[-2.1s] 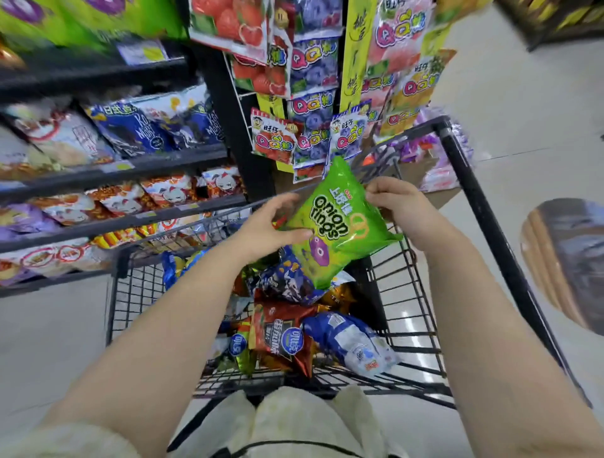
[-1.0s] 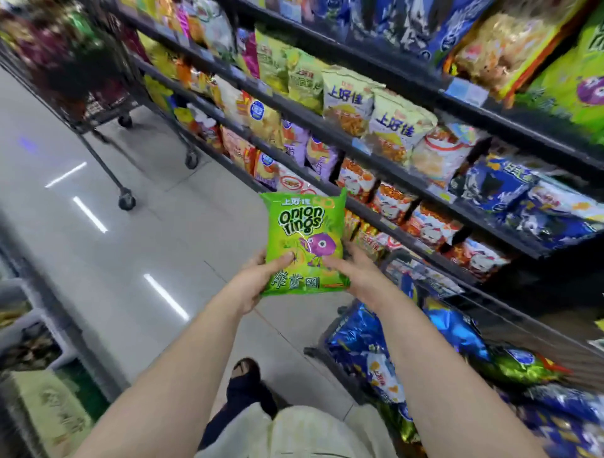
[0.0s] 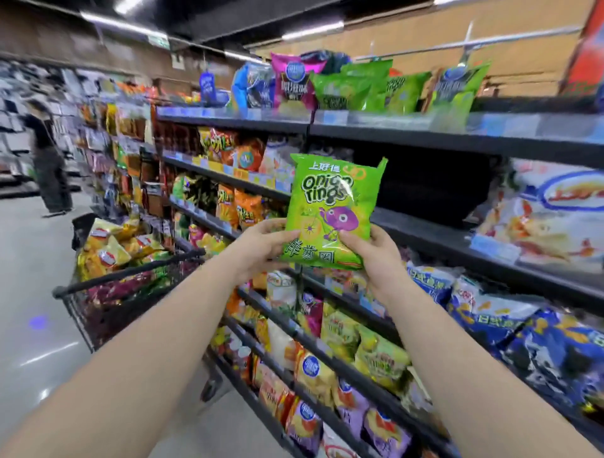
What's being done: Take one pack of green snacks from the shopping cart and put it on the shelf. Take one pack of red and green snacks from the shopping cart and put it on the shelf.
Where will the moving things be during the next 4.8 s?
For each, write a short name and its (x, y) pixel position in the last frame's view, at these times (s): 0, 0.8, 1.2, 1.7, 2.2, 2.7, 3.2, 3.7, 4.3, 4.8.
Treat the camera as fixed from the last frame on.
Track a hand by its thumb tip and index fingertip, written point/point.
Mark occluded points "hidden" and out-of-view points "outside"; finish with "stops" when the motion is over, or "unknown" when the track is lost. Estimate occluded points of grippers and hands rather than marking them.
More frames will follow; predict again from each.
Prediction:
green onion rings snack bag: (330, 212) (377, 66) (382, 66) (361, 88) (359, 90) (348, 84) (341, 87) stops
left hand: (299, 233)/(292, 223) (321, 101)/(333, 90) (337, 77)/(345, 73) (338, 74)/(337, 69) (335, 83)/(331, 77) (330, 80)/(326, 65) (462, 179)/(474, 160) outside unknown
right hand: (337, 235)/(346, 226) (369, 83)/(387, 69) (367, 70)/(394, 63) (339, 88)/(362, 102) (346, 89)/(377, 88) (352, 98)/(364, 86) (487, 206)/(509, 188) unknown

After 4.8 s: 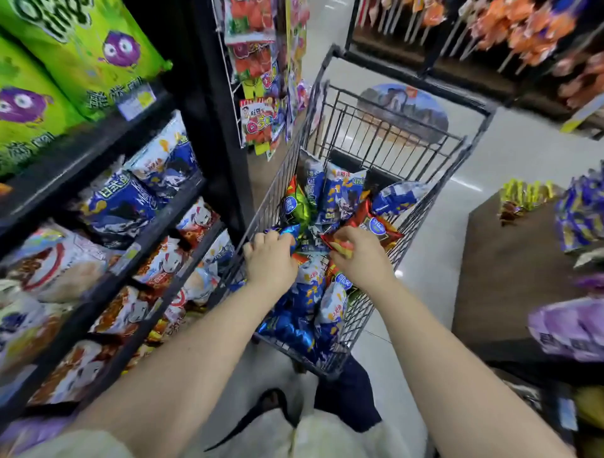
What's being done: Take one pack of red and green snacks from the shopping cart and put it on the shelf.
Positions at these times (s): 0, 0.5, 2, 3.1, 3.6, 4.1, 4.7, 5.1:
red and green cucumber chips bag: (296, 203) (296, 203) (325, 348) hidden hidden hidden hidden hidden
left hand: (288, 255)/(291, 240) (295, 236)/(289, 225) (337, 395)/(287, 365) unknown
right hand: (332, 253)/(335, 238) (315, 220)/(315, 216) (337, 295)/(340, 299) outside unknown

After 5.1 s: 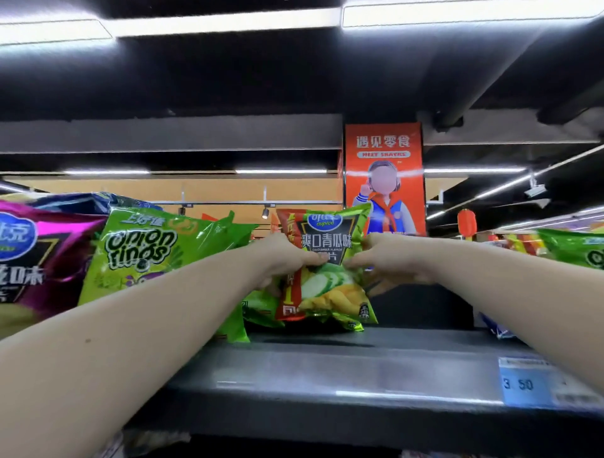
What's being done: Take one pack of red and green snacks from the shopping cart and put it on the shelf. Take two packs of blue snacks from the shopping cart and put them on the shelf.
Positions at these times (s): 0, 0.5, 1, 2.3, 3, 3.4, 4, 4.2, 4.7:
red and green cucumber chips bag: (324, 264) (310, 283) (300, 282) (287, 280) hidden hidden hidden hidden hidden
left hand: (330, 257)/(309, 255) (318, 261)/(281, 269) (297, 256)/(248, 232) (528, 282)/(531, 261) unknown
right hand: (341, 265)/(343, 262) (329, 266)/(333, 279) (316, 277)/(327, 268) outside/(602, 265) unknown

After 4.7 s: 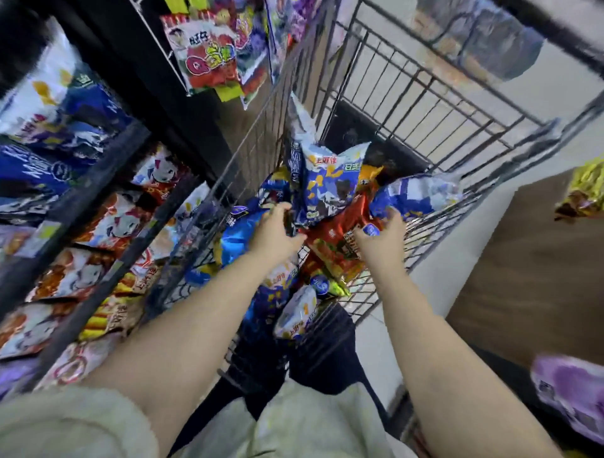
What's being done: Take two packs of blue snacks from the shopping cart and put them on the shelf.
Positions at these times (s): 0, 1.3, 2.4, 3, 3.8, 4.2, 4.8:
blue Oishi fish snack bag: (328, 181) (262, 188) (181, 332) (133, 348) hidden hidden hidden
blue Oishi fish snack bag: (415, 196) (344, 158) (230, 282) (218, 288) outside hidden hidden
left hand: (305, 236)/(289, 208) (269, 220)/(230, 223) (233, 335)/(218, 337) (176, 359)/(160, 353) outside unknown
right hand: (353, 229)/(382, 210) (360, 176)/(369, 167) (241, 286)/(233, 246) (209, 293)/(212, 299) outside unknown

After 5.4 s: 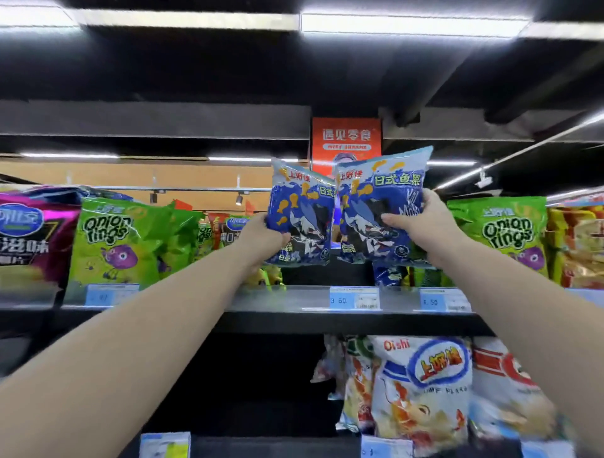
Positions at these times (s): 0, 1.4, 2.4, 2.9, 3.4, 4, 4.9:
blue Oishi fish snack bag: (302, 213) (282, 193) (357, 231) (361, 259) (364, 259) (367, 259) (374, 247)
blue Oishi fish snack bag: (379, 208) (335, 256) (332, 260) stops
left hand: (290, 234)/(282, 224) (272, 213)/(272, 207) (342, 240)/(338, 230) (349, 253)/(340, 243) (355, 249)/(342, 237) (351, 271)/(371, 250) (400, 281)/(400, 264)
right hand: (379, 217)/(398, 196) (350, 244)/(360, 225) (360, 222)/(370, 204) (372, 252)/(386, 246) (383, 242)/(383, 217) (388, 288)/(374, 244) (443, 284)/(427, 265)

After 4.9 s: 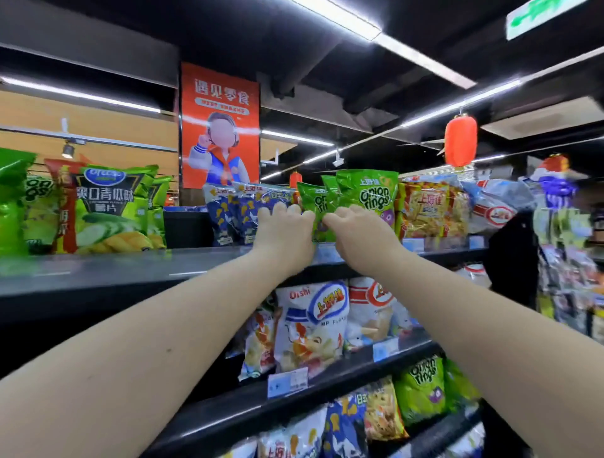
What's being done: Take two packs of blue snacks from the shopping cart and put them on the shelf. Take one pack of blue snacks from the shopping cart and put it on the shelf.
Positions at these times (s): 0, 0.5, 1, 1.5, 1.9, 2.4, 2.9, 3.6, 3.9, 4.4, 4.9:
left hand: (306, 238)/(304, 224) (518, 328)/(508, 304) outside outside outside outside outside outside outside outside outside
right hand: (340, 239)/(328, 223) (592, 353)/(567, 323) outside outside outside outside outside outside outside outside outside

